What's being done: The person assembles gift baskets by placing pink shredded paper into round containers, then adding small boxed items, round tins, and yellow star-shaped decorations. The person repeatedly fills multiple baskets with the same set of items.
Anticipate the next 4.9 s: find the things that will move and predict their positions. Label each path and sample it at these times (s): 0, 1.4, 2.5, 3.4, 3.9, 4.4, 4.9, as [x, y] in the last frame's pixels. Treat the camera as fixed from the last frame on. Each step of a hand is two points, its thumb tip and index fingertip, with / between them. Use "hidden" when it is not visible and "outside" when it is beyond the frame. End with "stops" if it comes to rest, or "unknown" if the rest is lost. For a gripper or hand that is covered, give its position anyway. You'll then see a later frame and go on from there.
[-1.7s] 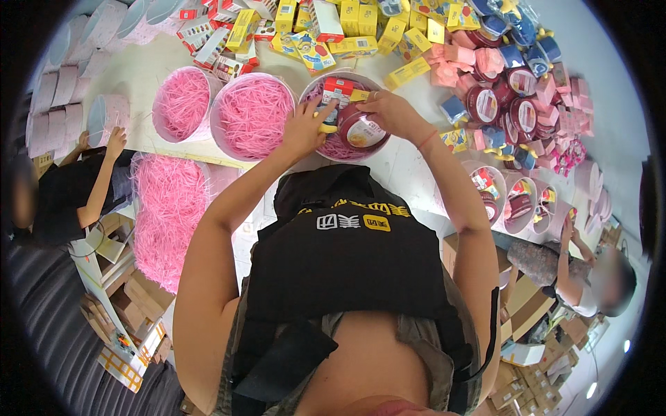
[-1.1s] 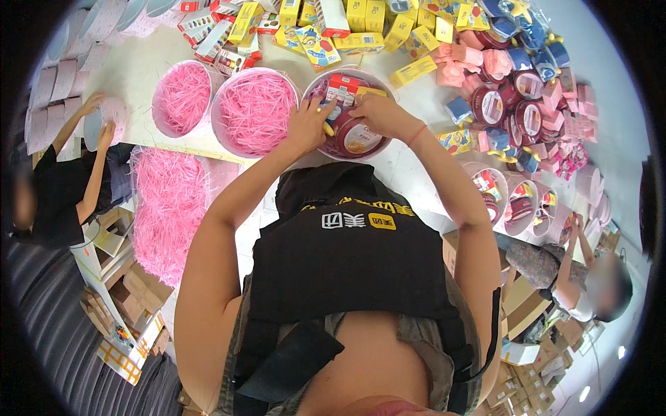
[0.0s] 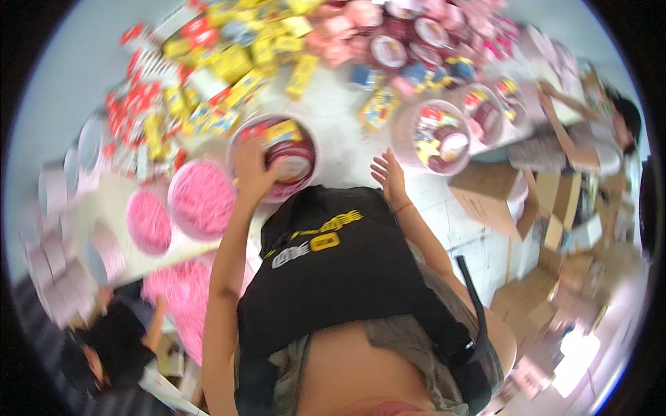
round pink gift basket: [274, 158] [356, 170] [428, 141] stops
round dark red tin: [290, 164] [370, 175] [444, 147] stops
round pink gift basket: [433, 136] [459, 144] [478, 116] stops
red and white snack box: hidden hidden hidden [162, 175] [189, 162] [229, 164] [231, 156]
left hand: [282, 161]/[262, 135] [321, 183]/[317, 159] [386, 145]/[377, 126] [191, 173]/[194, 175] [244, 172]/[233, 165] [237, 177]/[225, 165] [250, 163]/[236, 141]
right hand: [390, 151]/[382, 154] [476, 142]/[477, 132] [465, 151]/[469, 144] [232, 112]/[244, 107] [241, 155]/[231, 138] [258, 163]/[253, 148] [306, 93]/[291, 81]

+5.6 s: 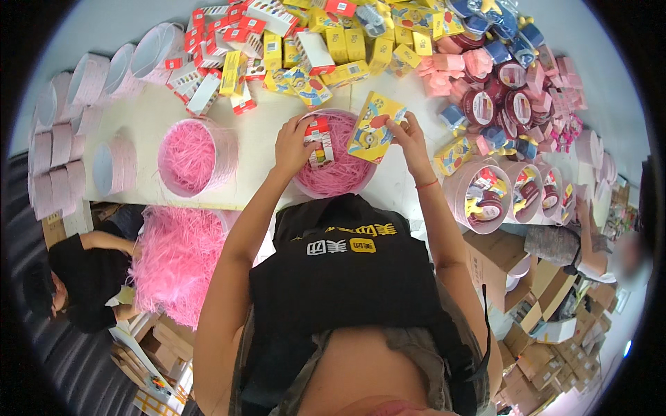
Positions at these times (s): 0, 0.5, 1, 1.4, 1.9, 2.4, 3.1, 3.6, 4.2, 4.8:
yellow cartoon snack box: [376, 127] [357, 201] [352, 134] [329, 120] [341, 141] stops
small pink box: hidden hidden hidden hidden [437, 84] [437, 84] [425, 91] [313, 168] stops
round dark red tin: [479, 108] [479, 108] [479, 108] [479, 108] [479, 108] [479, 108] [479, 108] [479, 108] [478, 104] [438, 113]
left hand: [317, 146]/[312, 118] [318, 143]/[314, 116] [318, 142]/[312, 117] [318, 143]/[311, 118] [314, 146]/[310, 122] [317, 141]/[315, 117] [329, 128]/[330, 118] [289, 170]/[285, 156] [314, 182]/[311, 161] [311, 175]/[312, 157]
right hand: [388, 120]/[389, 113] [377, 224]/[366, 210] [360, 155]/[366, 135] [326, 145]/[343, 132] [338, 145]/[347, 122] [364, 124]/[375, 112] [437, 89]/[436, 78] [315, 171]/[307, 158] [461, 112]/[485, 99] [461, 112]/[455, 100]

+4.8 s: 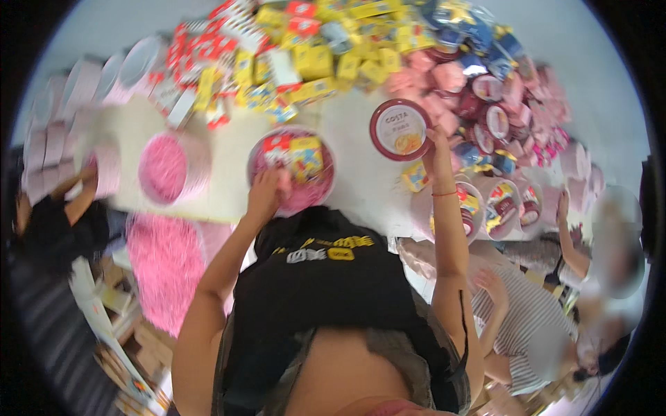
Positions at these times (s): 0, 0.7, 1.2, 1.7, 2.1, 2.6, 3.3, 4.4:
red and white snack box: [276, 150] [276, 150] [276, 150] [276, 150] [276, 150] [276, 150] [286, 149] [298, 152]
small pink box: [282, 181] hidden hidden [273, 172] [268, 177] hidden hidden hidden
round dark red tin: [401, 130] [301, 181] [300, 184] [299, 183] [299, 184] [299, 189] stops
left hand: [277, 190]/[279, 173] [279, 177]/[282, 163] [277, 183]/[281, 163] [273, 182]/[277, 158] [264, 181]/[269, 159] [274, 184]/[279, 169] [278, 156]/[282, 139] [302, 150]/[300, 138]
right hand: [426, 129]/[421, 116] [321, 176]/[323, 153] [315, 177]/[316, 162] [314, 178]/[317, 164] [309, 172]/[310, 161] [310, 175]/[311, 173] [309, 179]/[313, 158] [305, 193]/[308, 170]

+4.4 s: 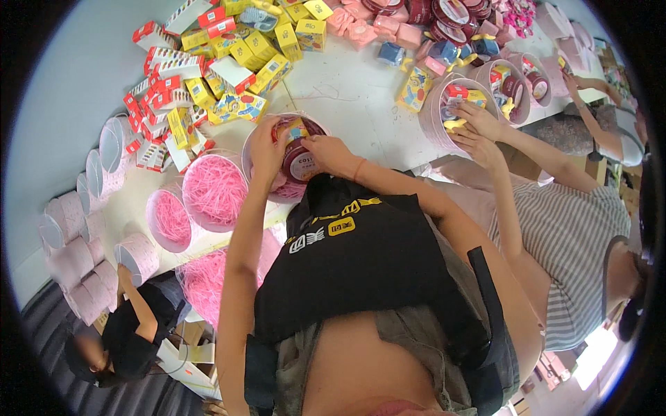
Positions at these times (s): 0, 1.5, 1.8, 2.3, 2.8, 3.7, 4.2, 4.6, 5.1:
round pink gift basket: [458, 112] [454, 115] [455, 118] [480, 103] [499, 94] [506, 91] stops
round dark red tin: hidden [477, 125] [480, 123] [502, 108] [515, 98] [509, 106] stops
round pink gift basket: [285, 157] [285, 155] [341, 156] [423, 154] [470, 120] [459, 109] stops
round pink gift basket: [215, 191] [215, 191] [215, 191] [215, 191] [215, 191] [290, 155] stops
red and white snack box: [280, 132] [269, 136] [332, 130] [427, 126] [469, 99] [463, 91] stops
yellow cartoon snack box: [297, 130] [290, 133] [354, 135] [442, 142] [484, 113] [475, 103] stops
small pink box: hidden [271, 170] [325, 157] [408, 139] [451, 111] [449, 100] stops
round dark red tin: [303, 163] [305, 159] [363, 164] [437, 164] [475, 133] [468, 125] stops
red and white snack box: [232, 75] [232, 75] [232, 75] [232, 75] [232, 75] [232, 75] [244, 87] [258, 138] [271, 146]
left hand: [286, 129]/[278, 120] [269, 196]/[250, 188] [315, 195]/[292, 173] [378, 177]/[372, 146] [436, 138]/[425, 117] [271, 103]/[257, 105] [247, 102]/[253, 94] [276, 168]/[284, 152] [258, 171]/[259, 161]
right hand: [312, 165]/[303, 145] [484, 118]/[493, 111] [486, 114]/[494, 111] [509, 101]/[516, 98] [529, 96]/[536, 95] [322, 132]/[329, 104] [340, 111]/[338, 100] [266, 118]/[255, 89] [275, 139]/[263, 103]

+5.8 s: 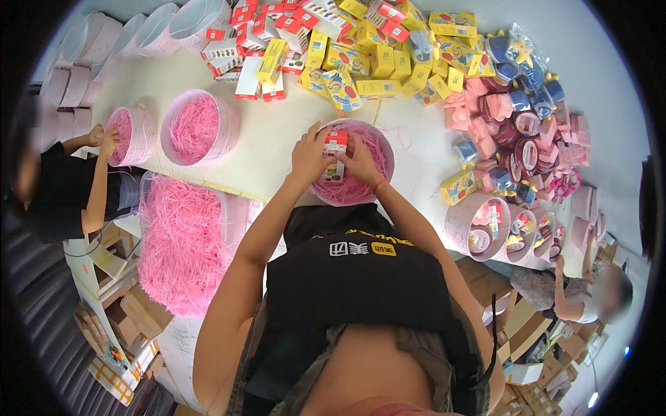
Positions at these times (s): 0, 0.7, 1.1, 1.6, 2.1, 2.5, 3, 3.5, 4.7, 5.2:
red and white snack box: [334, 157] [334, 155] [333, 153] [335, 155] [333, 155] [332, 153] [334, 148] [330, 147] [335, 135] [337, 149]
yellow cartoon snack box: [342, 90] [343, 93] [401, 132] [368, 154] [357, 148] [362, 153] [369, 152] [369, 150] [367, 149] [371, 156]
left hand: [331, 159]/[328, 130] [331, 164]/[325, 136] [329, 161]/[325, 134] [330, 160]/[328, 134] [329, 163]/[328, 136] [328, 159]/[327, 132] [329, 155]/[329, 126] [328, 152]/[327, 123] [334, 140]/[355, 139] [332, 149]/[334, 127]
right hand: [336, 156]/[341, 133] [350, 106]/[354, 105] [407, 150]/[423, 125] [372, 157]/[376, 131] [354, 147]/[357, 126] [367, 157]/[364, 134] [377, 139]/[376, 128] [385, 145]/[379, 130] [383, 130]/[381, 113] [368, 161]/[366, 137]

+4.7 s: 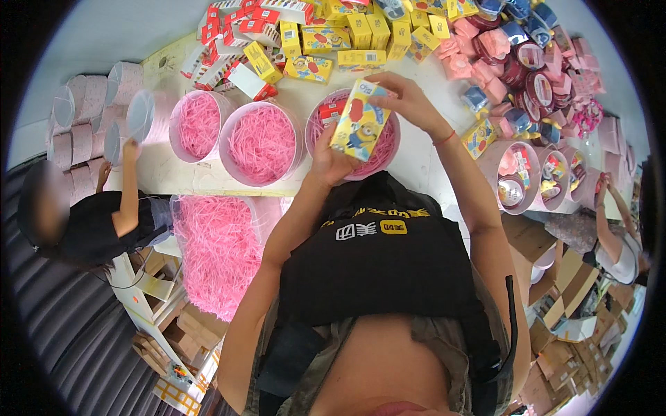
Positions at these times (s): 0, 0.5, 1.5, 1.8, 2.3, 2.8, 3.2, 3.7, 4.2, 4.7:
red and white snack box: [331, 114] [340, 127] [346, 125] [349, 119] [352, 114] [351, 113] [350, 114] [355, 109] [351, 102] [351, 102]
yellow cartoon snack box: [361, 120] [374, 124] [384, 110] [374, 128] [374, 128] [371, 132] [374, 112] [388, 110] stops
blue toy with yellow star: [476, 100] [476, 100] [476, 100] [476, 100] [476, 100] [476, 100] [476, 100] [475, 96] [422, 119] [362, 132]
left hand: [330, 119]/[353, 112] [335, 129]/[331, 107] [336, 131]/[340, 105] [337, 125]/[345, 97] [341, 117]/[348, 92] [342, 115]/[345, 92] [342, 118]/[344, 92] [359, 122]/[356, 93] [412, 139]/[406, 99] [349, 139]/[341, 117]
right hand: [373, 97]/[368, 80] [374, 131]/[365, 108] [377, 121]/[374, 105] [373, 135]/[367, 107] [375, 132]/[371, 105] [373, 141]/[369, 113] [374, 124]/[369, 101] [446, 100]/[459, 80] [440, 107]/[422, 106] [461, 134]/[487, 137]

